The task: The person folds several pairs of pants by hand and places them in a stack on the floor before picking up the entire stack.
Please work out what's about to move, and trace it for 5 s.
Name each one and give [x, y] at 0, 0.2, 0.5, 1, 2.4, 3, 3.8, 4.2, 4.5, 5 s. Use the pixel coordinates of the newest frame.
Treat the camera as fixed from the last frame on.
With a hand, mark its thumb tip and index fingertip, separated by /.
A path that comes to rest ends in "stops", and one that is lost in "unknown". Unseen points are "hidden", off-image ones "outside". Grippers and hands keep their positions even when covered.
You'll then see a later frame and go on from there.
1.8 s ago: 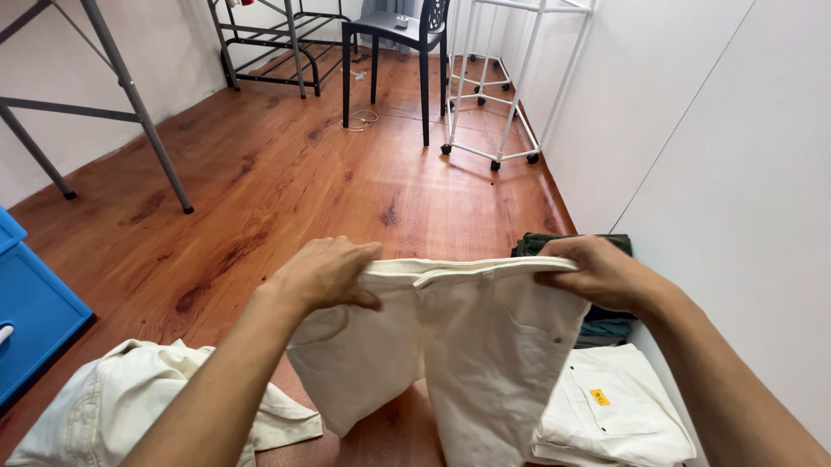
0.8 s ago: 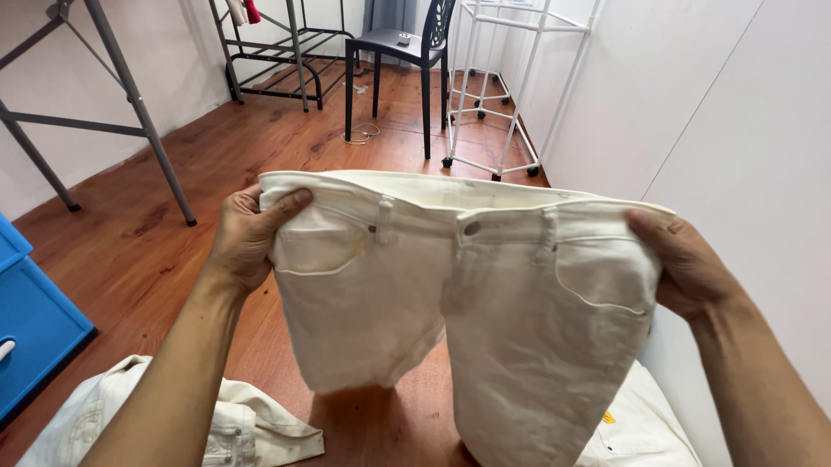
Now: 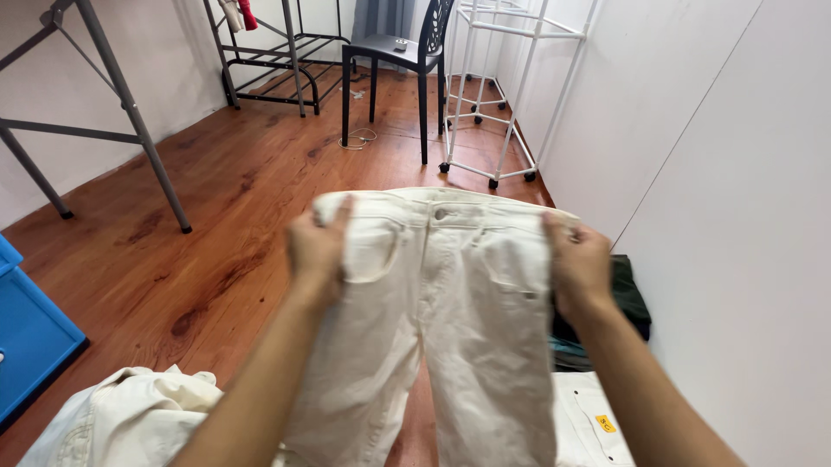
white shorts with yellow sticker: [431, 311] [442, 325] [448, 333] [451, 341] [472, 281] [460, 293] [455, 280] [447, 316] [406, 395] [405, 394]
left hand: [352, 197]/[346, 221] [443, 220]/[432, 230] [465, 230]/[465, 238] [453, 252]/[468, 231] [374, 291]/[380, 306] [354, 282]/[361, 284] [358, 281]/[364, 277] [361, 279]/[361, 269] [329, 396]/[331, 387] [345, 424]/[335, 401]
right hand: [547, 212]/[540, 224] [465, 230]/[460, 232] [471, 235]/[468, 233] [472, 254]/[475, 227] [559, 202]/[549, 176] [581, 216]/[573, 197] [563, 219]/[565, 202] [572, 328]/[552, 293] [529, 417]/[513, 413] [458, 438]/[449, 413]

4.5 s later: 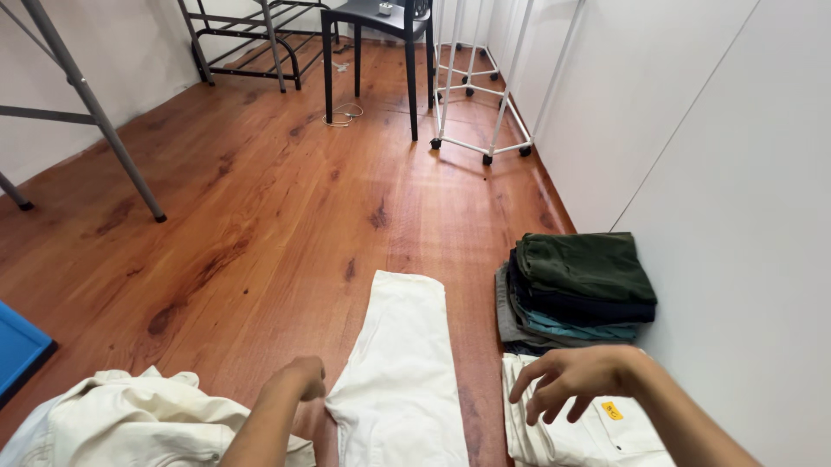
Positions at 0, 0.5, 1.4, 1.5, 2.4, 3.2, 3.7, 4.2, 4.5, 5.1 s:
white shorts with yellow sticker: [400, 383] [397, 379] [405, 380] [407, 379] [408, 385] [409, 394] [408, 360] [412, 361] [416, 357] [409, 363]
left hand: [318, 387]/[321, 377] [337, 415]/[326, 391] [354, 403]/[345, 389] [357, 405]/[362, 380] [359, 442]/[380, 410] [368, 456]/[369, 438] [381, 405]/[352, 394] [378, 404]/[356, 398] [386, 393]/[358, 386] [345, 394]/[372, 394]
right hand: [533, 410]/[515, 404] [456, 426]/[446, 400] [458, 432]/[444, 414] [459, 434]/[444, 414] [465, 453]/[443, 424] [458, 443]/[448, 437] [451, 401]/[463, 398] [455, 410]/[475, 402] [443, 403]/[452, 440] [452, 378]/[450, 372]

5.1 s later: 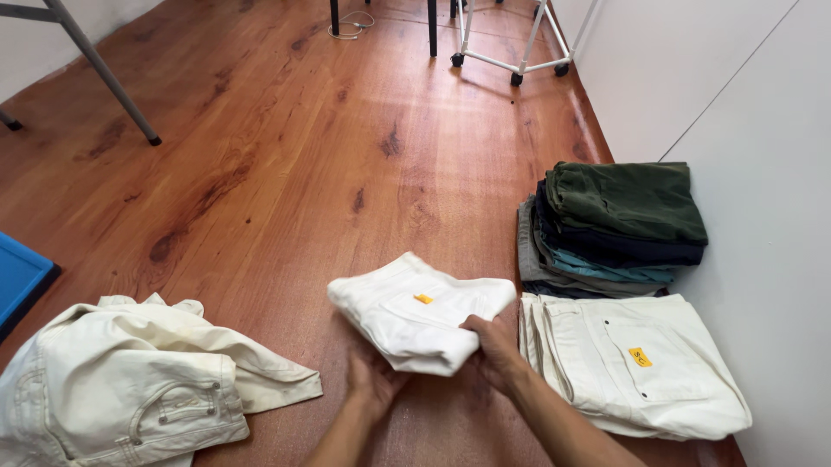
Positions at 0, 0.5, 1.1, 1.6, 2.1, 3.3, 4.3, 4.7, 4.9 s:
white shorts with yellow sticker: [418, 311] [436, 349] [618, 310] [645, 355] [650, 357] [645, 388] stops
white shorts with PLAC label: [145, 376] [145, 376] [145, 376] [145, 376] [145, 376] [145, 376] [137, 370] [192, 304] [258, 281]
left hand: [351, 339]/[379, 338] [346, 296]/[378, 315] [528, 293]/[516, 271] [550, 354]/[529, 345] [556, 350]/[543, 334] [176, 398]/[179, 378] [121, 352]/[90, 307] [41, 282]/[28, 235] [113, 205]/[121, 195]
right hand: [465, 326]/[463, 318] [499, 333]/[495, 306] [668, 297]/[689, 276] [664, 377]/[680, 356] [655, 380]/[675, 359] [274, 385]/[264, 354] [140, 334]/[138, 283] [219, 173]/[226, 189] [263, 144]/[267, 163]

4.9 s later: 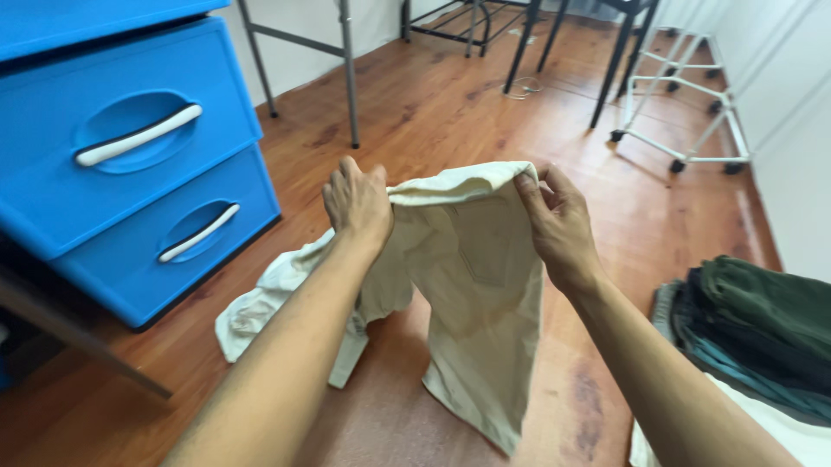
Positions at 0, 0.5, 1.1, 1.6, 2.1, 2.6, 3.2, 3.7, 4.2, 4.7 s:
white shorts with PLAC label: [454, 266] [528, 320] [498, 314] [530, 321] [620, 365] [609, 344] [546, 323] [565, 319] stops
left hand: [383, 187]/[388, 182] [513, 201]/[525, 202] [590, 231]/[614, 236] [539, 155]/[547, 175] [556, 289]/[568, 246] [602, 324]/[606, 278] [601, 259]/[588, 237] [591, 241]/[584, 226] [586, 257]/[598, 199] [524, 212]/[533, 175]
right hand: [523, 175]/[515, 187] [632, 279]/[617, 283] [733, 247]/[748, 224] [750, 252]/[734, 244] [731, 261]/[724, 233] [779, 257]/[755, 227] [750, 273]/[769, 238] [793, 233]/[799, 242] outside outside

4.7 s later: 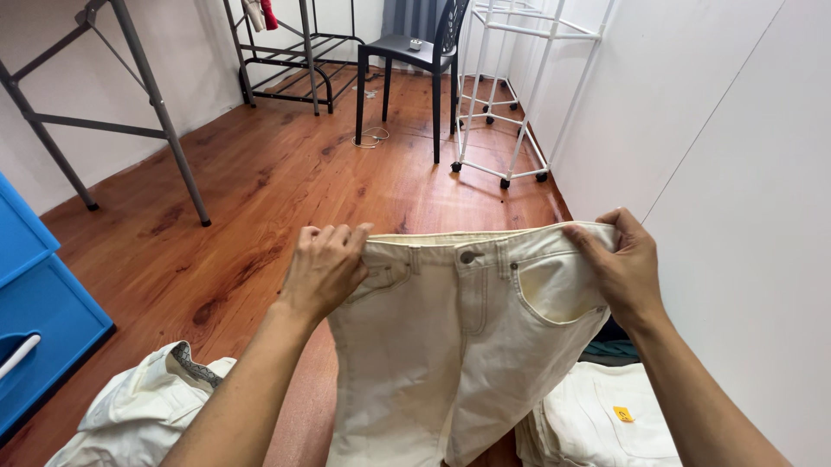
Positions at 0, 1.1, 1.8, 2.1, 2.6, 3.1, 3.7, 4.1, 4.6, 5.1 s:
white shorts with PLAC label: [454, 337] [443, 318] [456, 333] [456, 332] [447, 320] [471, 313] [460, 319] [471, 283] stops
left hand: [364, 260]/[360, 226] [337, 203]/[349, 208] [489, 220]/[478, 232] [481, 206]/[479, 250] [442, 241]/[444, 208] [469, 251]/[465, 205] [459, 235]/[454, 206] [381, 271]/[381, 275] [367, 299]/[374, 295] [365, 307]/[368, 298]
right hand: [572, 226]/[586, 234] [597, 226]/[575, 233] [490, 229]/[475, 234] [479, 245]/[471, 229] [493, 240]/[487, 211] [556, 229]/[534, 198] [525, 237]/[512, 228] [561, 209]/[555, 200] [566, 217]/[558, 209] [588, 224]/[574, 211]

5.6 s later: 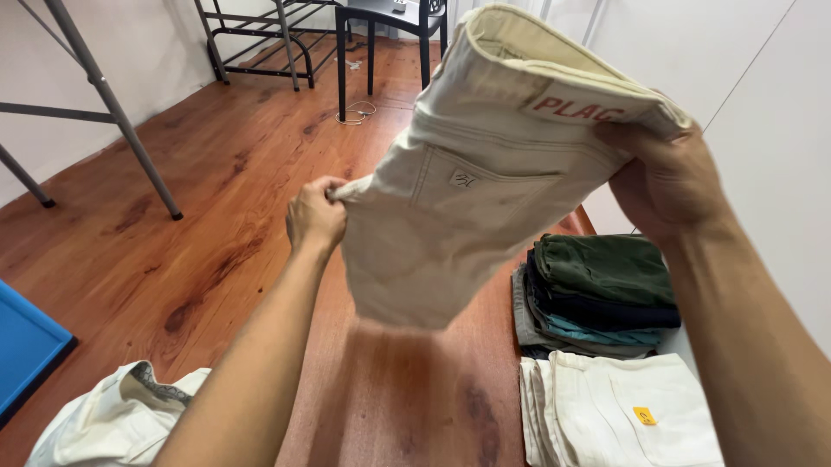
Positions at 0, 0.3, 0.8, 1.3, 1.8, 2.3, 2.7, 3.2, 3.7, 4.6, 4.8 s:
white shorts with PLAC label: [467, 182] [437, 316] [406, 386] [406, 386] [414, 382] [416, 381] [418, 381] [425, 391] [419, 365] [426, 366] [429, 365]
left hand: [332, 199]/[348, 190] [341, 270]/[348, 258] [339, 401]/[335, 382] [360, 400]/[341, 407] [367, 395]/[377, 379] [361, 432]/[381, 402] [362, 456]/[377, 423] [385, 419]/[376, 414] [370, 390]/[360, 380] [381, 385]/[375, 408] [385, 384]/[382, 407]
right hand: [608, 133]/[599, 107] [550, 362]/[507, 334] [453, 466]/[441, 447] [465, 455]/[482, 421] [480, 453]/[480, 421] [486, 445]/[456, 405] outside/[461, 419] [469, 413]/[462, 408] [467, 401]/[476, 396] [476, 404]/[515, 413] [468, 404]/[486, 420]

